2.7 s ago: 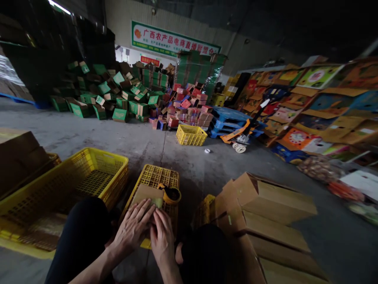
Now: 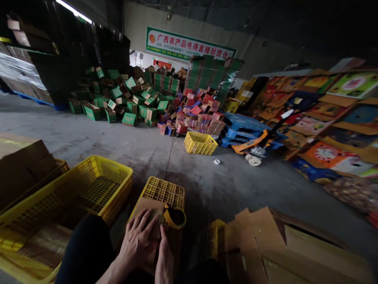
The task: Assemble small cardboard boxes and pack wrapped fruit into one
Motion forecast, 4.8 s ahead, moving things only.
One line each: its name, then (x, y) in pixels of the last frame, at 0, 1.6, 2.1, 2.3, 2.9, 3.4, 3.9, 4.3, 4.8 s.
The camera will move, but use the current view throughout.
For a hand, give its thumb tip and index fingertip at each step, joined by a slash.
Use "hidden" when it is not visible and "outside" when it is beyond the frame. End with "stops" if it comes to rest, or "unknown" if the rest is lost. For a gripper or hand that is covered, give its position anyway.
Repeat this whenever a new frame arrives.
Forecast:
small taped cardboard box: (146, 221) (152, 237) (155, 237) (155, 237) (153, 239) stops
left hand: (153, 236)/(158, 215) (127, 238)/(129, 222) (135, 249)/(135, 231) (135, 250)/(138, 232) (139, 259)/(149, 240) (126, 259)/(129, 235) (125, 252)/(133, 239) (130, 252)/(132, 236) (127, 256)/(131, 238)

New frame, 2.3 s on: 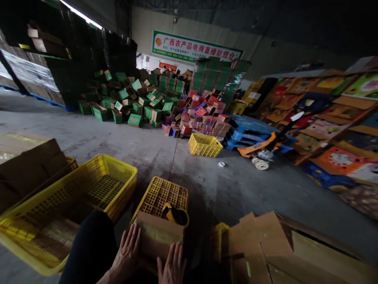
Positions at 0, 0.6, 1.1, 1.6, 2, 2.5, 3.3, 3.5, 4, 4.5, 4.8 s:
left hand: (138, 248)/(142, 230) (142, 256)/(152, 239) (129, 256)/(133, 233) (129, 249)/(136, 237) (133, 249)/(136, 234) (130, 253)/(135, 236) (125, 255)/(132, 234) (128, 253)/(133, 232) (146, 262)/(153, 239) (142, 258)/(151, 242) (144, 253)/(151, 238)
right hand: (161, 254)/(170, 242) (151, 258)/(152, 241) (154, 258)/(164, 243) (135, 236)/(136, 226) (132, 226)/(132, 217) (129, 229)/(131, 220) (164, 256)/(163, 244) (169, 256)/(168, 245) (168, 243)/(172, 234) (142, 237)/(144, 230) (167, 240)/(168, 232)

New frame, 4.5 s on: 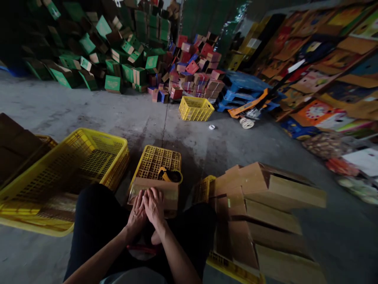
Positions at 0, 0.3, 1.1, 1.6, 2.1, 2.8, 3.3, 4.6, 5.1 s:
left hand: (147, 209)/(154, 198) (149, 206)/(153, 196) (165, 215)/(169, 195) (165, 212)/(169, 196) (147, 209)/(155, 194) (141, 210)/(142, 194) (145, 206)/(150, 196) (144, 210)/(149, 197) (145, 210)/(149, 198)
right hand: (145, 196)/(146, 190) (167, 195)/(167, 189) (180, 205)/(175, 193) (178, 203)/(175, 198) (176, 203)/(176, 198) (164, 207)/(166, 199) (150, 200)/(151, 192) (171, 206)/(173, 198) (173, 205)/(175, 200)

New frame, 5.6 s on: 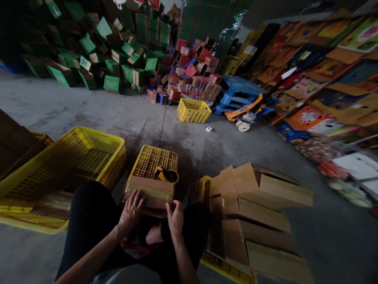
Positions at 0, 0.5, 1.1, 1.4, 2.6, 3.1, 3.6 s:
left hand: (140, 208)/(145, 196) (140, 208)/(145, 195) (143, 203)/(148, 194) (152, 200)/(156, 190) (141, 194)/(140, 183) (141, 193)/(140, 182) (140, 195)/(133, 184)
right hand: (169, 204)/(172, 200) (169, 206)/(171, 200) (155, 200)/(154, 190) (157, 201)/(157, 191) unknown

